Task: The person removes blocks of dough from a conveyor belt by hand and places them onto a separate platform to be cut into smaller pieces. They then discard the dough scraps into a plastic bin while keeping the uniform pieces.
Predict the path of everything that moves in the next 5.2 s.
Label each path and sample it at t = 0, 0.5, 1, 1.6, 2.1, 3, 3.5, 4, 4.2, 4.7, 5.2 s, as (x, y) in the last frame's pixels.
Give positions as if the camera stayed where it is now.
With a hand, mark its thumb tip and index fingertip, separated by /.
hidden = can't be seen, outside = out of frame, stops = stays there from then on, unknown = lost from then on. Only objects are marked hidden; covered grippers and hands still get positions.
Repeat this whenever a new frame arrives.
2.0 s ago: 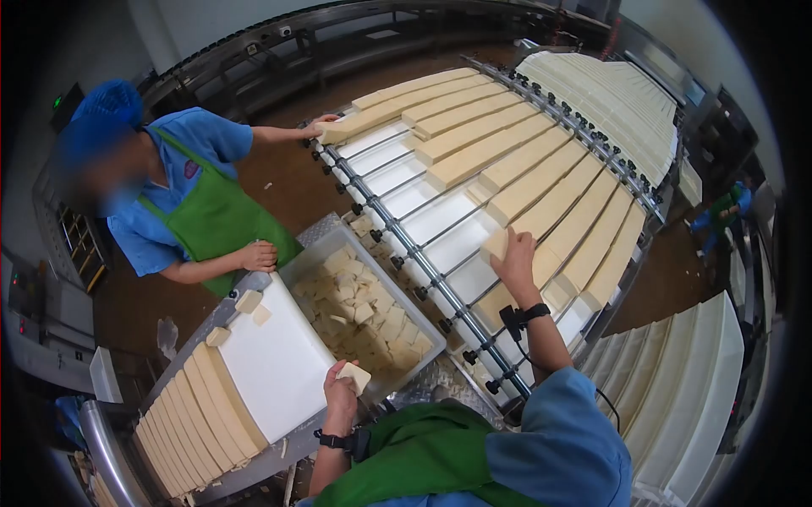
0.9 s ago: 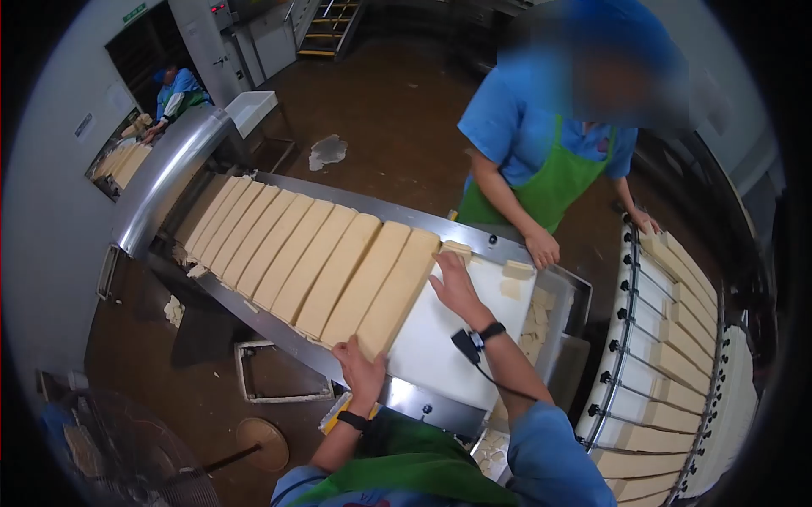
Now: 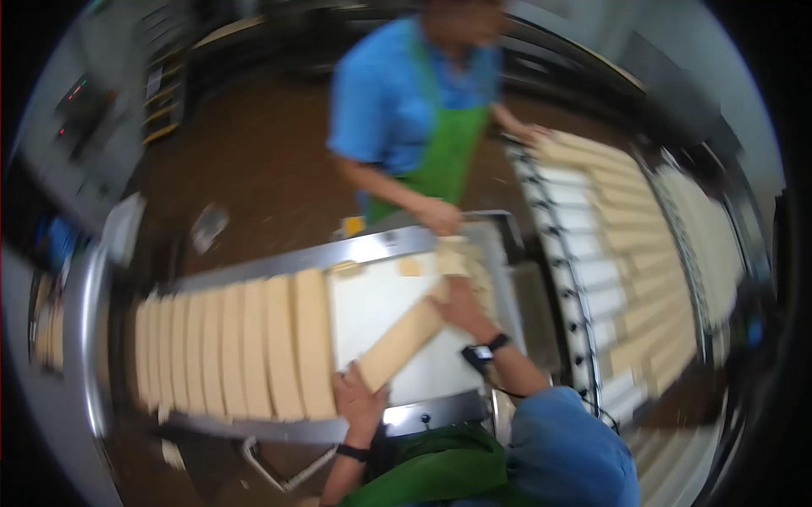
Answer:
long pale dough block: (403, 340) (486, 358) (615, 396) (626, 387) (639, 384) (637, 379) (638, 377) (634, 376) (632, 377) (652, 361) (652, 361)
left hand: (386, 392)/(351, 364) (432, 388)/(422, 367) (594, 427)/(606, 396) (618, 406)/(621, 382) (608, 403)/(627, 383) (511, 387)/(524, 370) (509, 398)/(520, 379) stops
right hand: (425, 299)/(444, 281) (515, 346)/(540, 329) (645, 372)/(647, 372) (639, 371)/(651, 367) (610, 406)/(629, 387) (605, 405)/(610, 397) (603, 404)/(615, 391) (603, 402)/(623, 389) (603, 402)/(622, 389) (630, 326)/(647, 314) (616, 320)/(634, 300)

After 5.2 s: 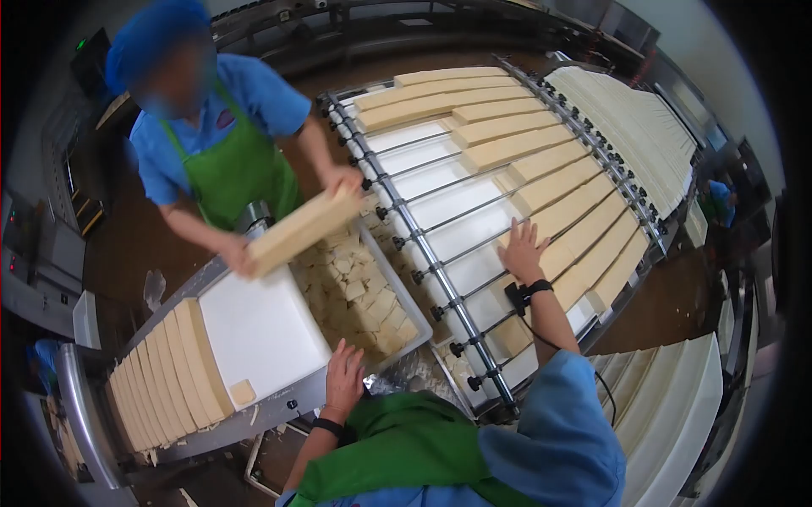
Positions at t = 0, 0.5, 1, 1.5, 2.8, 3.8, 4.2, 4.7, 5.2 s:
long pale dough block: (206, 357) (188, 360) (189, 357) (224, 342) (578, 337) (581, 304) stops
long pale dough block: hidden hidden hidden hidden hidden (195, 361) (195, 361) (193, 362) (215, 347)
left hand: (361, 371)/(359, 353) (234, 407)/(212, 418) (229, 397)/(204, 401) (242, 384)/(211, 367) (533, 374)/(521, 339) (349, 334)/(331, 309) (223, 404)/(201, 412) (220, 400)/(196, 404) (234, 395)/(207, 385)
right hand: (498, 250)/(517, 219) (277, 315)/(267, 297) (192, 319)/(190, 301) (250, 297)/(264, 279) (579, 317)/(599, 305) (524, 358)/(553, 328) (395, 325)/(396, 295) (186, 326)/(182, 307) (223, 311)/(230, 291)

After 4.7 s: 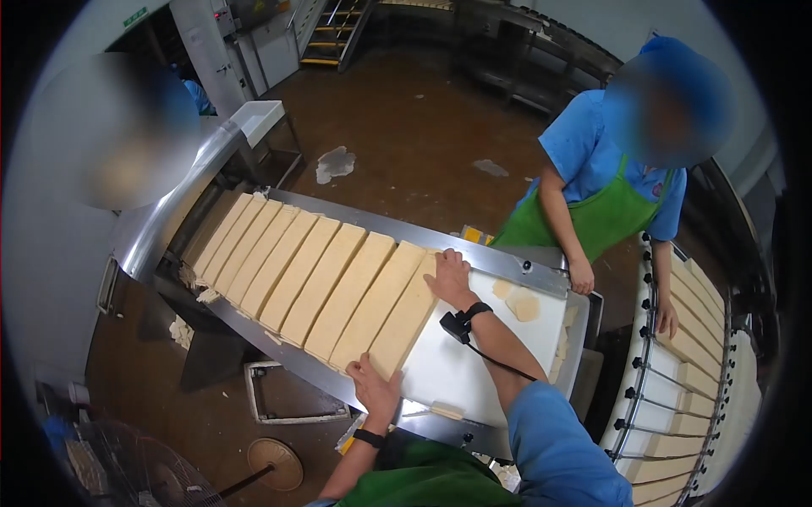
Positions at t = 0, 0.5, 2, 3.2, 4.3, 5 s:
long pale dough block: (406, 317) (455, 336) (662, 418) hidden (669, 418) (669, 418)
long pale dough block: hidden hidden hidden (392, 304) (476, 356) (673, 392)
left hand: (400, 375)/(367, 354) (423, 386)/(405, 354) (650, 419)/(663, 397) (375, 366)/(344, 351) (432, 380)/(424, 348) (654, 402)/(671, 375)
right hand: (426, 276)/(437, 257) (485, 310)/(502, 299) (665, 417)/(677, 419) (428, 295)/(431, 272) (509, 352)/(532, 340) (691, 389)/(692, 391)

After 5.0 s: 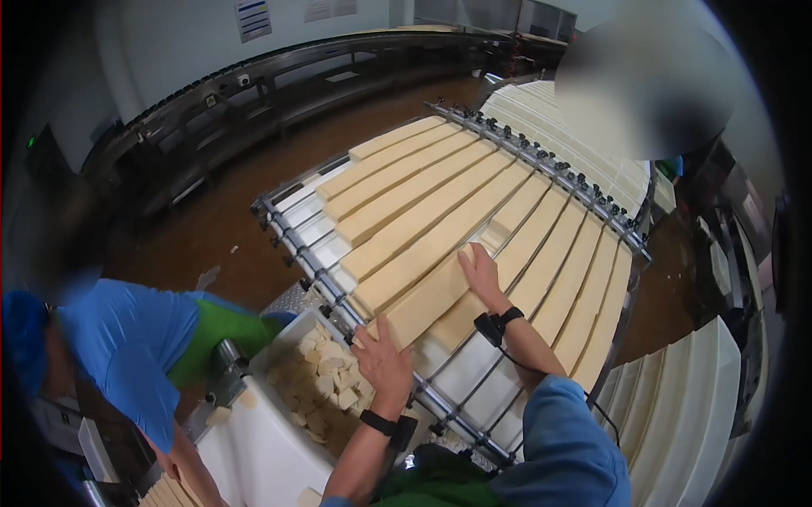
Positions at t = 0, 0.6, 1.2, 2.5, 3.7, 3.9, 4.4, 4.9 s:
long pale dough block: (428, 300) (438, 284) (456, 260) hidden hidden hidden hidden hidden
long pale dough block: hidden hidden (213, 478) outside (264, 500) (316, 478) (479, 370) (496, 357)
left hand: (406, 352)/(380, 319) (419, 316)/(397, 294) (420, 305)/(417, 277) outside outside/(246, 501) (300, 490)/(275, 477) (455, 409)/(436, 377) (442, 394)/(443, 362)
right hand: (456, 254)/(467, 245) (458, 249)/(480, 239) (430, 299)/(440, 263) (189, 481)/(178, 467) (286, 466)/(297, 444) (358, 435)/(374, 413) (494, 323)/(506, 310) (449, 400)/(461, 368)

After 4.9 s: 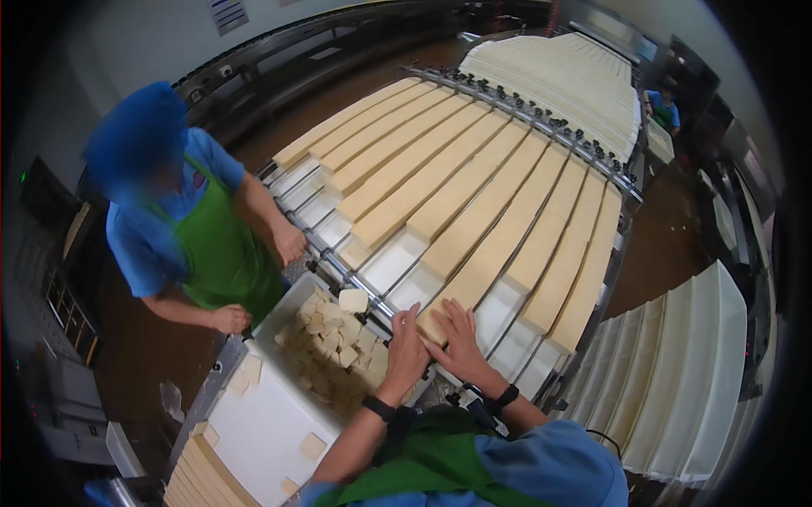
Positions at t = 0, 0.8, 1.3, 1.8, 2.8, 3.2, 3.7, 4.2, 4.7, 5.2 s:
long pale dough block: (222, 474) (222, 474) (222, 474) (239, 462) (272, 435) (290, 438) (453, 360) (495, 328) (490, 335) (492, 337)
left hand: (419, 337)/(416, 304) (326, 394)/(311, 366) (261, 471)/(242, 464) (265, 501)/outside (277, 483)/(249, 474) (284, 478)/(259, 471) (425, 419)/(403, 388) (460, 372)/(451, 345) (429, 386)/(433, 353) (349, 411)/(325, 392)
right hand: (428, 344)/(437, 310) (423, 341)/(414, 333) (431, 339)/(416, 312) (223, 447)/(210, 438) (255, 411)/(254, 388) (285, 427)/(287, 400) (492, 298)/(500, 286) (477, 345)/(487, 319) (457, 377)/(466, 346) (456, 380)/(472, 350)

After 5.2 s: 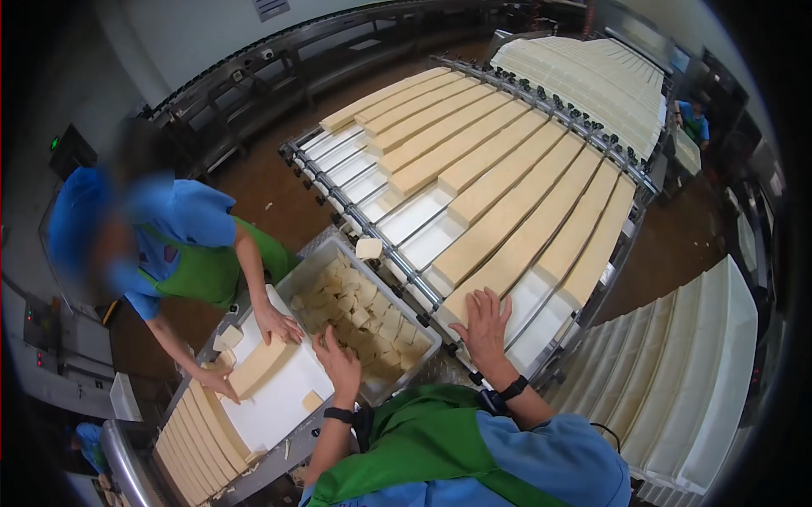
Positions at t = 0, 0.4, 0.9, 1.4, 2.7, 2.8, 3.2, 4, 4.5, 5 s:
long pale dough block: (488, 281) (485, 284) (497, 280) (496, 278) (464, 229) (464, 229) (464, 229) hidden hidden hidden
long pale dough block: hidden hidden hidden hidden (214, 413) (214, 413) (214, 413) (211, 420) (221, 415) (232, 401)
left hand: (348, 351)/(329, 328) (340, 373)/(329, 347) (346, 385)/(341, 366) (345, 386)/(341, 371) (343, 384)/(339, 369) (343, 385)/(339, 370) (341, 386)/(337, 371) (248, 453)/(238, 463) (249, 441)/(230, 450) (253, 435)/(231, 431)
right hand: (453, 327)/(470, 296) (454, 324)/(457, 299) (449, 327)/(445, 312) (459, 320)/(446, 309) (447, 215)/(457, 191) (451, 218)/(455, 194) (456, 220)/(466, 184) (217, 415)/(201, 405) (206, 385)/(203, 371) (241, 374)/(243, 356)

